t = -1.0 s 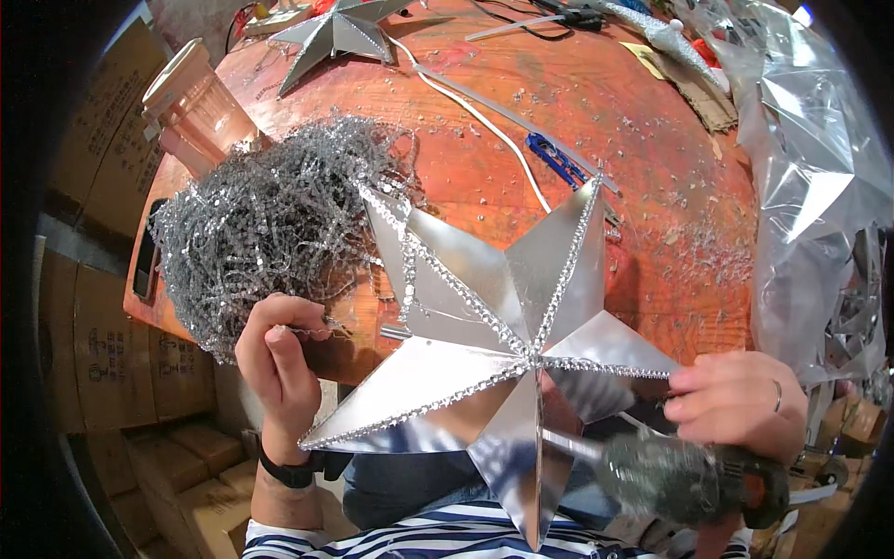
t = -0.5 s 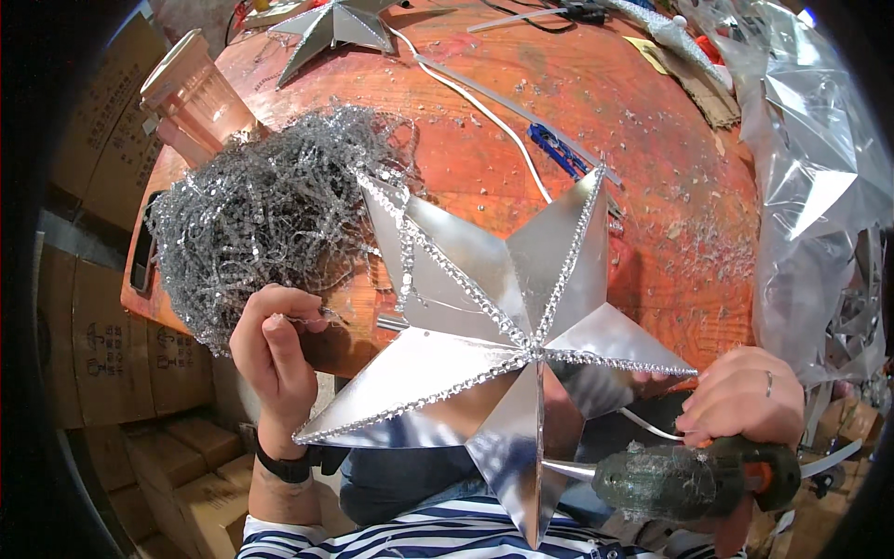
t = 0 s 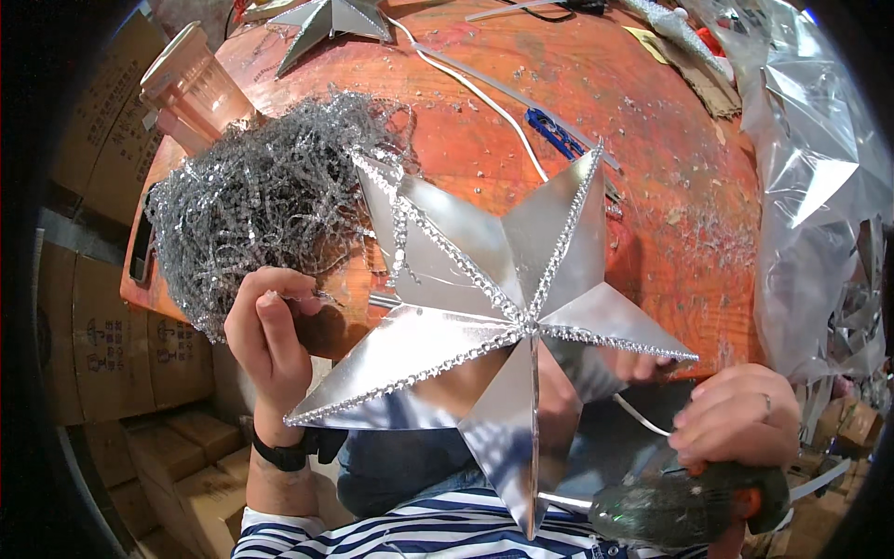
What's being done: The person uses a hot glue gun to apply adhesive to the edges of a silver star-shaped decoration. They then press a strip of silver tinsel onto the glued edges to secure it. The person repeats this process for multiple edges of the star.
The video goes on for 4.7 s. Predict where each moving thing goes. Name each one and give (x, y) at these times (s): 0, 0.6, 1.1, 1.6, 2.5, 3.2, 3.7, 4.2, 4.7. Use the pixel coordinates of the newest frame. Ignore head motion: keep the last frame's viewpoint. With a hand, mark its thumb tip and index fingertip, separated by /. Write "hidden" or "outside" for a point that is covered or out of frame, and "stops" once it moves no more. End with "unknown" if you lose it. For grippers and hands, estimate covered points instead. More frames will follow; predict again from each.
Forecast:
large silver star decoration: (528, 326) (528, 326) (528, 326) (570, 301) (551, 329) stops
dark green hot glue gun: (682, 506) (667, 525) (672, 548) (723, 313) (718, 314) (727, 312) stops
left hand: (261, 287)/(302, 281) (263, 280)/(302, 278) (245, 331)/(299, 298) (396, 553)/(433, 441) (417, 381)/(404, 330) (404, 362)/(413, 338) (368, 386)/(369, 377) (149, 62)/(161, 27) unknown
right hand: (699, 522)/(685, 452) (674, 496)/(670, 477) (686, 543)/(678, 488) (725, 345)/(744, 310) (719, 353)/(737, 319) (726, 363)/(731, 342) (739, 384)/(741, 366) (763, 404)/(764, 386) unknown

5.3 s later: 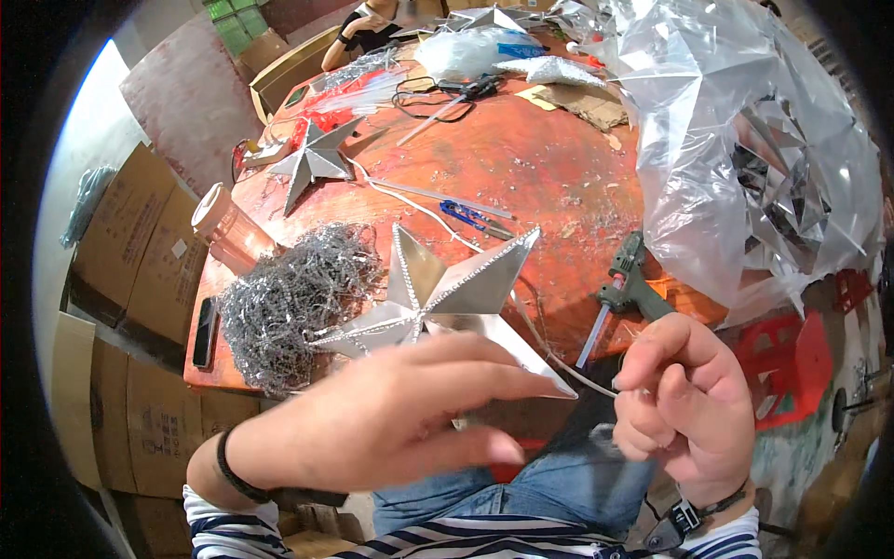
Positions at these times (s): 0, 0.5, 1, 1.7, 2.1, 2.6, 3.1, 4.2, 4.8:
silver tinsel strip: hidden (622, 441) (525, 442) (515, 428) (515, 395) (509, 381) (507, 378) (502, 383) (504, 371)
left hand: (509, 466)/(545, 384) (561, 476)/(557, 456) (456, 457)/(451, 436) (430, 409)/(441, 402) (418, 345)/(407, 342) (426, 328)/(400, 321) (425, 324)/(408, 315) (426, 325)/(397, 305) (397, 271)/(397, 274)
right hand: (677, 373)/(624, 372) (791, 336)/(767, 347) (597, 447)/(604, 428) (601, 439)/(608, 424) (597, 450)/(606, 423) (586, 441)/(596, 415) (586, 437)/(598, 419) (597, 422)/(599, 422) (585, 413)/(584, 411)

